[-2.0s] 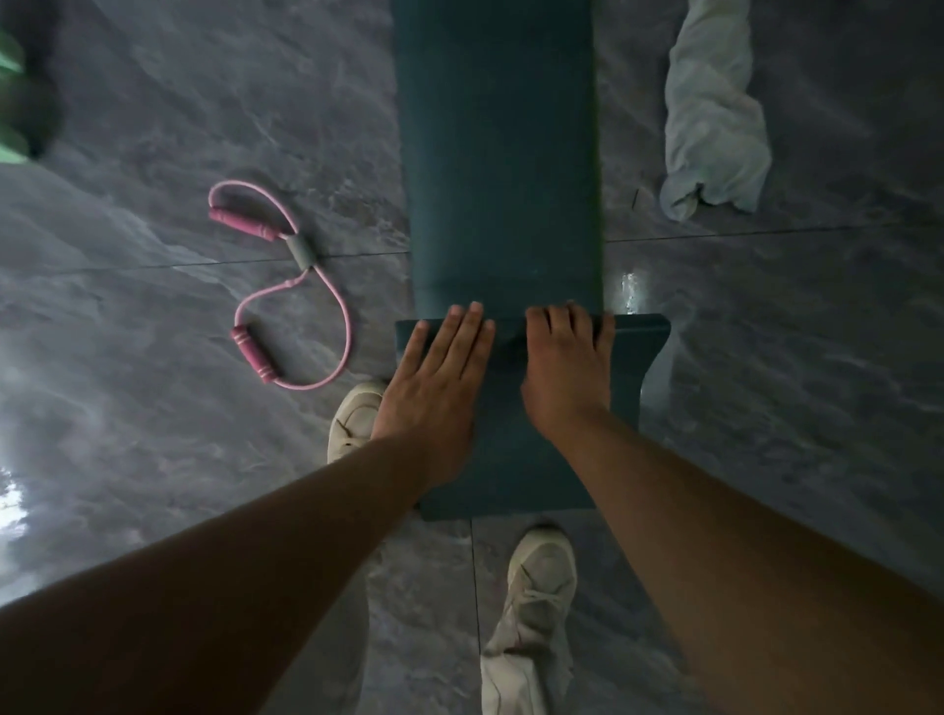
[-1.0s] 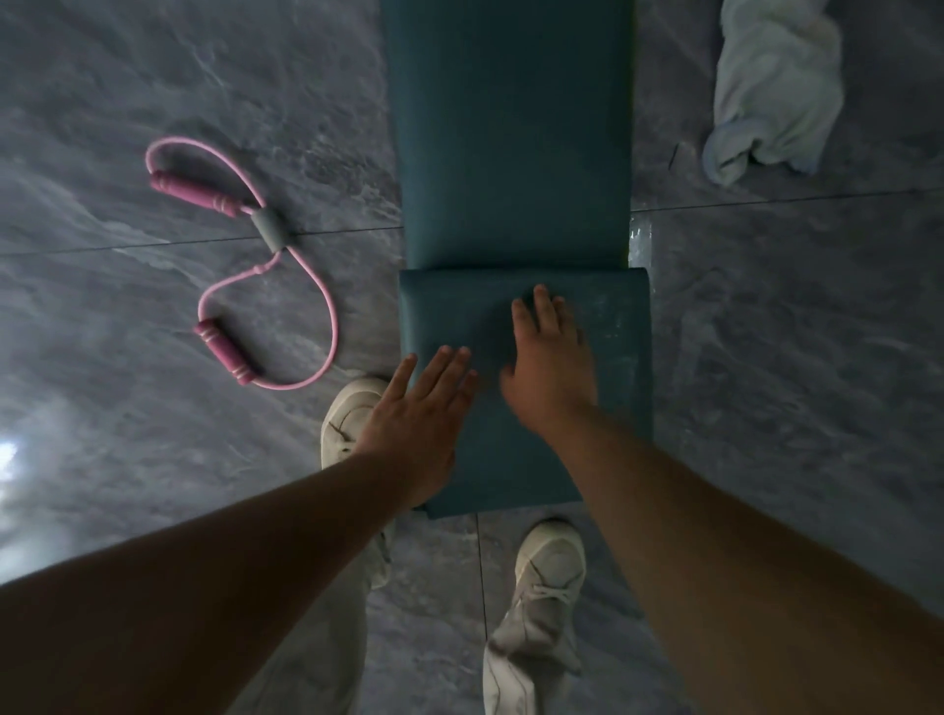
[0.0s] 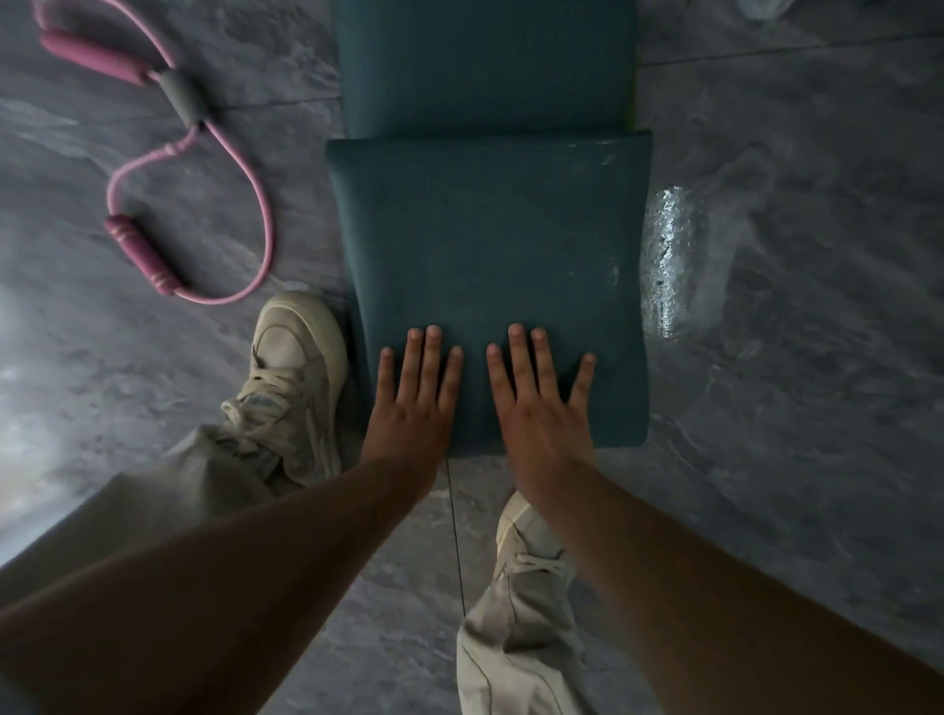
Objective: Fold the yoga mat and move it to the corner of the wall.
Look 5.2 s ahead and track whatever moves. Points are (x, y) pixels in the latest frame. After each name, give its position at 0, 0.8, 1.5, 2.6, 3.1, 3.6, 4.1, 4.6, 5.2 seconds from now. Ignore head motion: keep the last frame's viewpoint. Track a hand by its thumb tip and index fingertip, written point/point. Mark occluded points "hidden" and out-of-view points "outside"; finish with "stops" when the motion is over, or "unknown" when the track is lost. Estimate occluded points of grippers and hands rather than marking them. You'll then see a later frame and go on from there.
dark teal yoga mat: (491, 229) (502, 169) (568, 437) (516, 45) (515, 79) (537, 140) (531, 230) (529, 236) (541, 207)
left hand: (436, 438)/(446, 344) (432, 485)/(452, 335) outside/(527, 708) (416, 248)/(463, 114) (448, 289)/(481, 178) (485, 438)/(519, 322) (476, 447)/(498, 330) (477, 455)/(495, 333) (474, 455)/(510, 362)
right hand: (511, 416)/(499, 340) (548, 448)/(537, 342) outside/(615, 699) (570, 278)/(567, 118) (522, 258)/(525, 136) (552, 438)/(573, 326) (525, 419)/(533, 332) (554, 431)/(537, 353) (571, 463)/(542, 355)

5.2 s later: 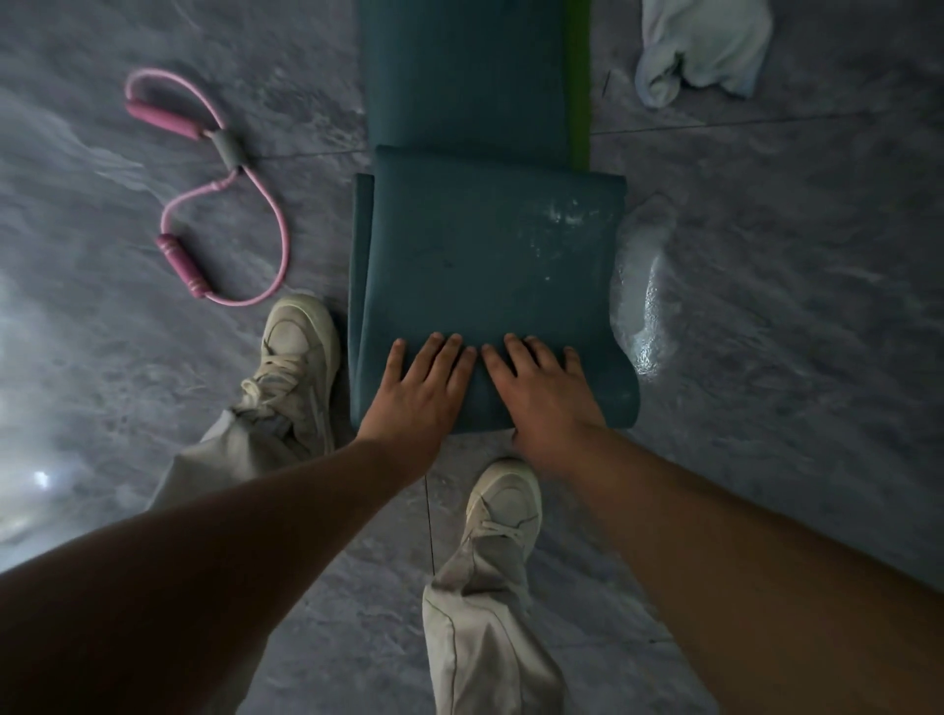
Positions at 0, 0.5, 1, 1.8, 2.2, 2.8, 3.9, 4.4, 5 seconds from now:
dark teal yoga mat: (487, 229) (488, 343) (477, 218) (458, 95) (473, 103) (486, 134) (473, 71) outside hidden
left hand: (438, 416)/(465, 342) (450, 605)/(485, 475) (440, 433)/(484, 267) (390, 19)/outside (406, 178)/(423, 88) (417, 301)/(428, 192) (398, 207)/(424, 123) (280, 87)/outside unknown
right hand: (514, 424)/(490, 337) (549, 603)/(521, 479) (555, 424)/(549, 282) (521, 103)/outside (449, 174)/(456, 77) (492, 290)/(506, 200) (485, 218)/(482, 112) (436, 80)/outside unknown

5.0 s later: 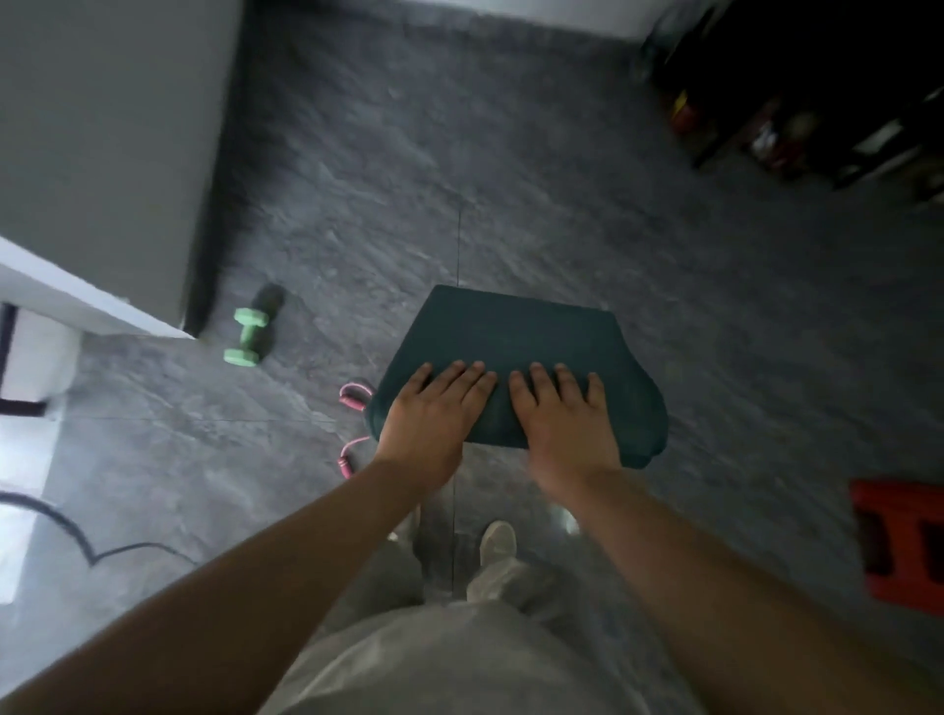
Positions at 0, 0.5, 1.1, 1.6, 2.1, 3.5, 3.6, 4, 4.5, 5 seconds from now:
dark teal yoga mat: (516, 369) (516, 286) (510, 142) (436, 20) outside outside outside outside (330, 25) (331, 27)
left hand: (449, 436)/(479, 383) (470, 331)/(500, 256) (495, 154)/(511, 72) outside outside outside outside outside (308, 4)/outside outside
right hand: (527, 426)/(516, 363) (543, 336)/(530, 261) (559, 142)/(542, 70) outside outside outside outside outside (334, 4)/outside (339, 8)/outside

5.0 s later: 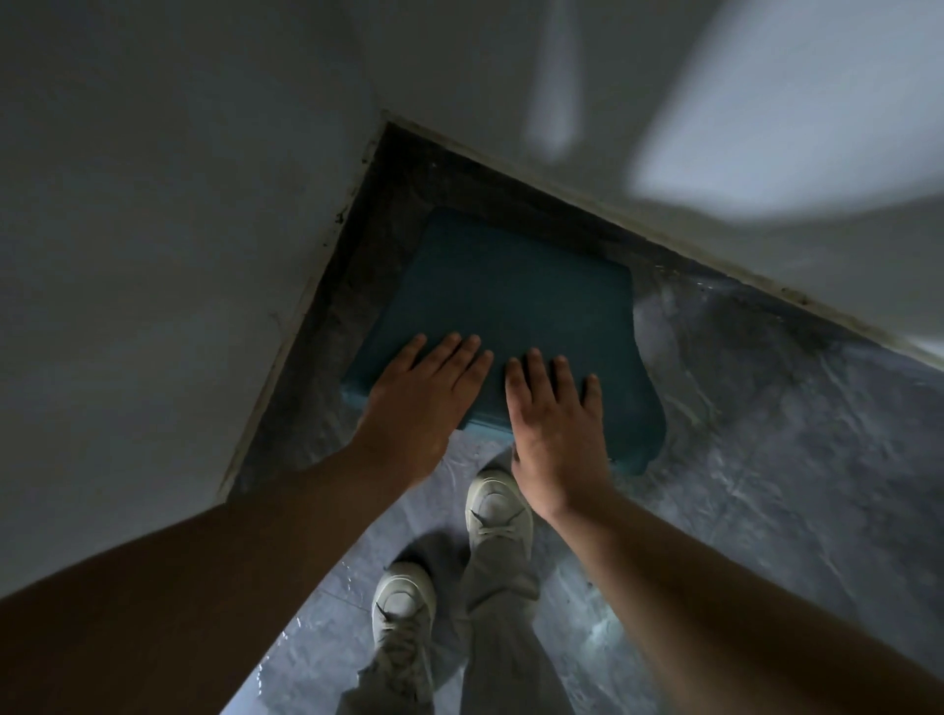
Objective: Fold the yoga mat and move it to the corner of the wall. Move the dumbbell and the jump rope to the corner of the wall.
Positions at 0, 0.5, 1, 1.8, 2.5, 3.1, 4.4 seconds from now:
dark teal yoga mat: (506, 336) (494, 323) (486, 357) stops
left hand: (451, 413)/(486, 339) (429, 412)/(465, 344) (396, 469)/(423, 406) outside/(328, 575) unknown
right hand: (521, 449)/(520, 366) (508, 424)/(500, 346) (487, 475)/(483, 402) outside/(476, 581) unknown

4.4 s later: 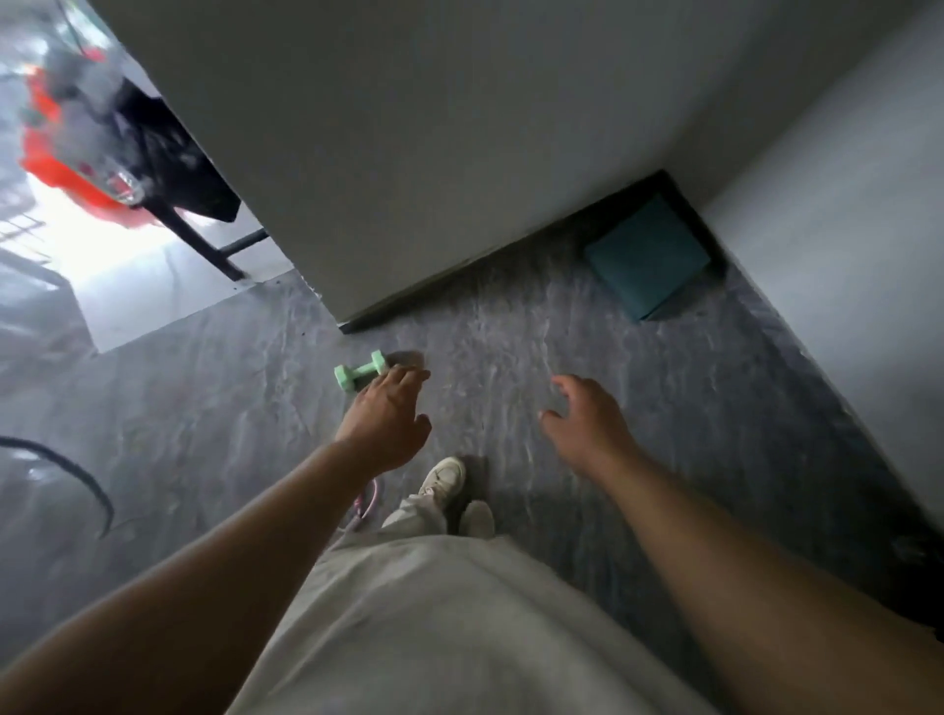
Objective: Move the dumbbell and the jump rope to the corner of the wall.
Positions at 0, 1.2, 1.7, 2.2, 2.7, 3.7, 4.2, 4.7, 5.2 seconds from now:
green dumbbell: (361, 372) (361, 372) (361, 372) (361, 372) (356, 369) (348, 427) (338, 438) (282, 447) (257, 484)
pink jump rope: (361, 504) (361, 504) (361, 504) (361, 504) (361, 504) (340, 523) (337, 497) (265, 512) (168, 542)
left hand: (426, 416)/(431, 369) (202, 574)/(192, 549) (277, 441)/(267, 437) (335, 443)/(327, 439) (359, 471)/(351, 469) (356, 509)/(349, 510) (319, 510)/(314, 507) (271, 529)/(265, 517) (160, 559)/(159, 564)
right hand: (544, 411)/(556, 378) (293, 442)/(298, 424) (310, 355)/(311, 348) (355, 374)/(351, 365) (355, 385)/(355, 372) (344, 438)/(342, 437) (333, 450)/(331, 449) (270, 470)/(274, 464) (217, 509)/(236, 500)

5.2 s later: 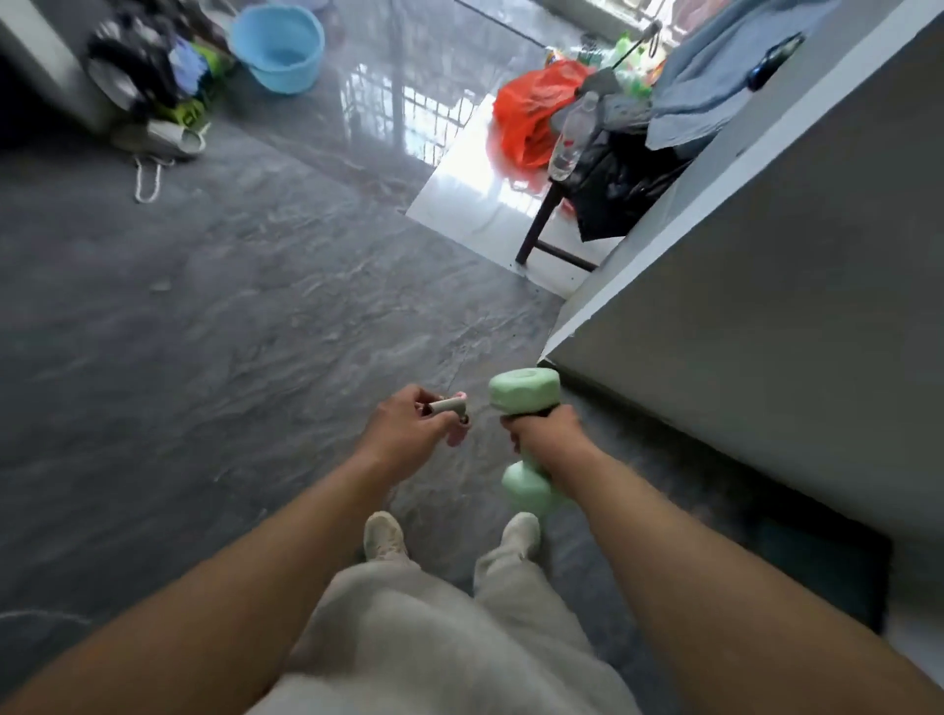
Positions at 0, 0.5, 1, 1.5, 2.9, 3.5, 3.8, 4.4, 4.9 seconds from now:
green dumbbell: (528, 439) (687, 553) outside outside outside outside outside outside outside
pink jump rope: (450, 407) (646, 501) (873, 639) outside outside outside (851, 712) (834, 710) (845, 710)
left hand: (461, 420)/(444, 416) (652, 518)/(634, 494) (858, 642)/(853, 623) outside outside outside/(858, 708) (835, 703)/(835, 698) (819, 695)/(813, 685) (823, 700)/(815, 695)
right hand: (498, 426)/(508, 433) (668, 518)/(669, 531) (879, 678)/(866, 691) outside outside outside outside outside outside

